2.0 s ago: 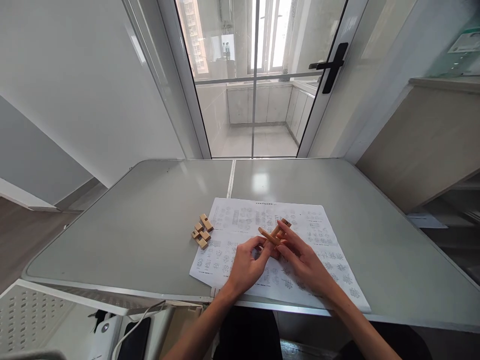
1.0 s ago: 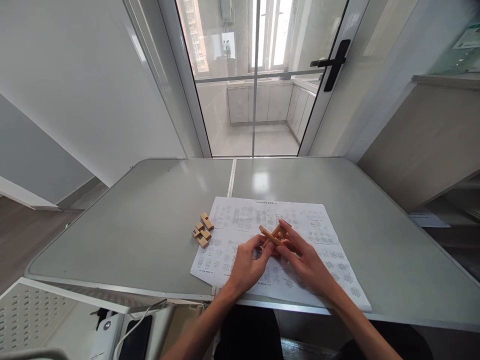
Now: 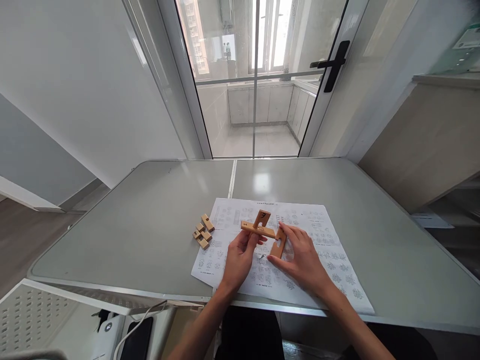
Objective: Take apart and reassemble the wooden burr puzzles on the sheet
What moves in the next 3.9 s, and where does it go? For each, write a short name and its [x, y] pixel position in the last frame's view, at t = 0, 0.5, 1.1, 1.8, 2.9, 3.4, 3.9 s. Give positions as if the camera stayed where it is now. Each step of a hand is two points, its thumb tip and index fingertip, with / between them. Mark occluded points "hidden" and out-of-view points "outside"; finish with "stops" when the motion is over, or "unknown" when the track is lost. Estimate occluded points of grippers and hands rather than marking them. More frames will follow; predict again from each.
dark wooden puzzle crosspiece: [258, 230] [256, 230] [254, 231] [247, 230] [247, 228] [258, 233] [267, 240]
dark notched wooden puzzle slat: [279, 243] [286, 238] [306, 224] [267, 233] [259, 238] stops
left hand: [258, 233]/[263, 235] [258, 232]/[262, 237] [256, 234]/[263, 238] [249, 230]/[250, 244] [253, 236]/[255, 244] [258, 238]/[256, 251] [260, 240]/[263, 256]
right hand: [270, 254]/[277, 223] [278, 248]/[289, 221] [298, 233]/[300, 210] [277, 243]/[268, 241] [265, 239]/[262, 235] [271, 237]/[269, 245] [273, 238]/[270, 250]

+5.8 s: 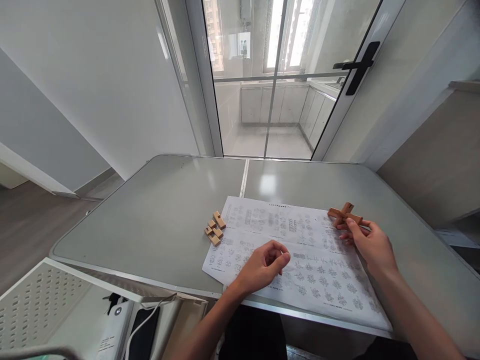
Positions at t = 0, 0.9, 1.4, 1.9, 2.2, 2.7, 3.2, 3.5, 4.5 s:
light notched wooden puzzle block: [212, 236] [212, 236] hidden hidden hidden [286, 266] [282, 261] [280, 261] [278, 257]
light notched wooden puzzle block: [216, 229] [216, 229] [217, 225] [281, 258] [298, 270] [294, 267] stops
light wooden puzzle key block: [219, 220] [219, 220] [222, 220] [290, 255] [308, 269] [305, 267] [314, 266] [314, 263] [299, 251]
left hand: [291, 256]/[288, 260] [230, 234]/[211, 213] [229, 226]/[218, 216] [299, 276]/[288, 243] [317, 295]/[308, 257] [292, 288]/[287, 252] [288, 281]/[285, 247] [289, 282]/[283, 247] [288, 278]/[280, 245]
right hand: [345, 219]/[351, 223] [321, 267]/[316, 267] [323, 266]/[317, 267] [321, 265]/[316, 266] [322, 264]/[316, 265] [306, 280]/[303, 257] [309, 278]/[311, 252] [309, 275]/[310, 247] [312, 242]/[296, 270]

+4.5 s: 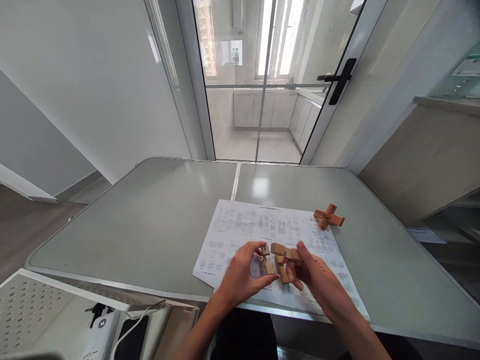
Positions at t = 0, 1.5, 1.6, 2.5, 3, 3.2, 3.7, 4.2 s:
light notched wooden puzzle block: [267, 259] [263, 258] [262, 258] [263, 260] [270, 250] [271, 247] [267, 255] [266, 255]
light notched wooden puzzle block: [282, 270] [279, 266] [279, 263] [253, 244] [252, 244] [254, 245] [263, 249] [266, 253]
left hand: [277, 280]/[269, 247] [274, 275]/[266, 242] [268, 264]/[261, 240] [257, 248]/[262, 251] [258, 250]/[258, 242] [260, 252]/[251, 233] [272, 267]/[263, 239] [274, 271]/[268, 244]
right hand: [298, 243]/[284, 271] [284, 274]/[284, 279] [287, 272]/[283, 270] [273, 262]/[269, 249] [271, 259]/[270, 255] [281, 254]/[275, 247] [278, 255]/[272, 254] [277, 256]/[271, 252]

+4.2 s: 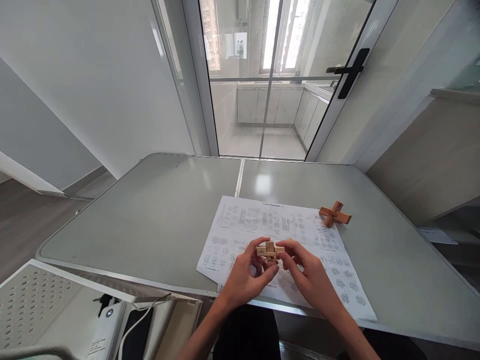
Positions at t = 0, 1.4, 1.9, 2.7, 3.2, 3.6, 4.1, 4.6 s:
light notched wooden puzzle block: [270, 251] [271, 255] [270, 256] [266, 248] [266, 248] [265, 247] [271, 254] [272, 261]
light notched wooden puzzle block: [270, 249] [273, 263] [274, 264] [269, 257] [269, 257] [269, 258] [273, 263] [278, 269]
light wooden puzzle key block: [297, 245] [297, 245] [297, 245] [299, 246] [291, 251] [280, 252] [281, 257] [279, 266]
left hand: [278, 267]/[272, 240] [285, 283]/[274, 249] [286, 284]/[275, 252] [282, 272]/[267, 242] [281, 271]/[268, 241] [279, 270]/[267, 240] [285, 280]/[275, 245] [291, 293]/[281, 254]
right hand: [282, 253]/[275, 249] [283, 250]/[277, 256] [282, 252]/[276, 259] [304, 253]/[302, 248] [303, 257]/[296, 250] [298, 265]/[280, 251] [293, 270]/[280, 254] [290, 275]/[274, 266]

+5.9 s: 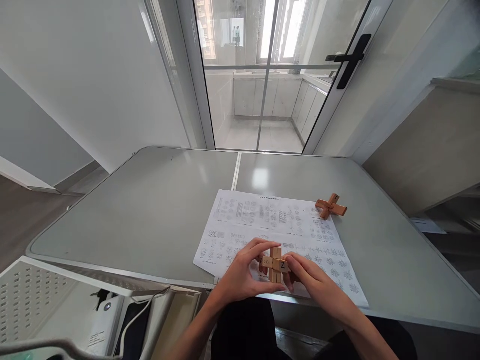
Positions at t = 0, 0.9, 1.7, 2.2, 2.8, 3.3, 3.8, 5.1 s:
light notched wooden puzzle block: [276, 264] hidden [332, 225] stops
light notched wooden puzzle block: [276, 267] hidden [333, 225] stops
light wooden puzzle key block: [276, 265] hidden [332, 226] stops
left hand: [286, 294]/[282, 246] [277, 267]/[275, 247] [276, 260]/[276, 259] [275, 259]/[275, 258] stops

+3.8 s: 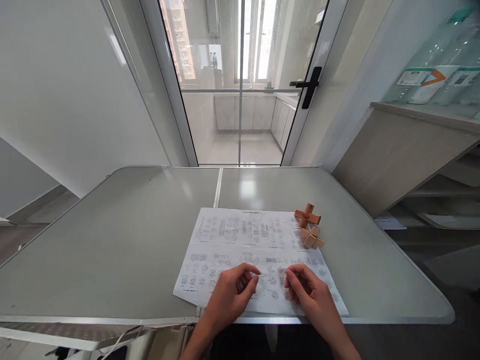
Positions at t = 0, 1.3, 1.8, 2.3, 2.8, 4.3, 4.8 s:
right hand: [288, 272]/[286, 281] [289, 273]/[287, 282] [288, 272]/[287, 282] [289, 271]/[287, 282] [290, 271]/[287, 280] [312, 251]/[310, 257] [313, 213]/[315, 218]

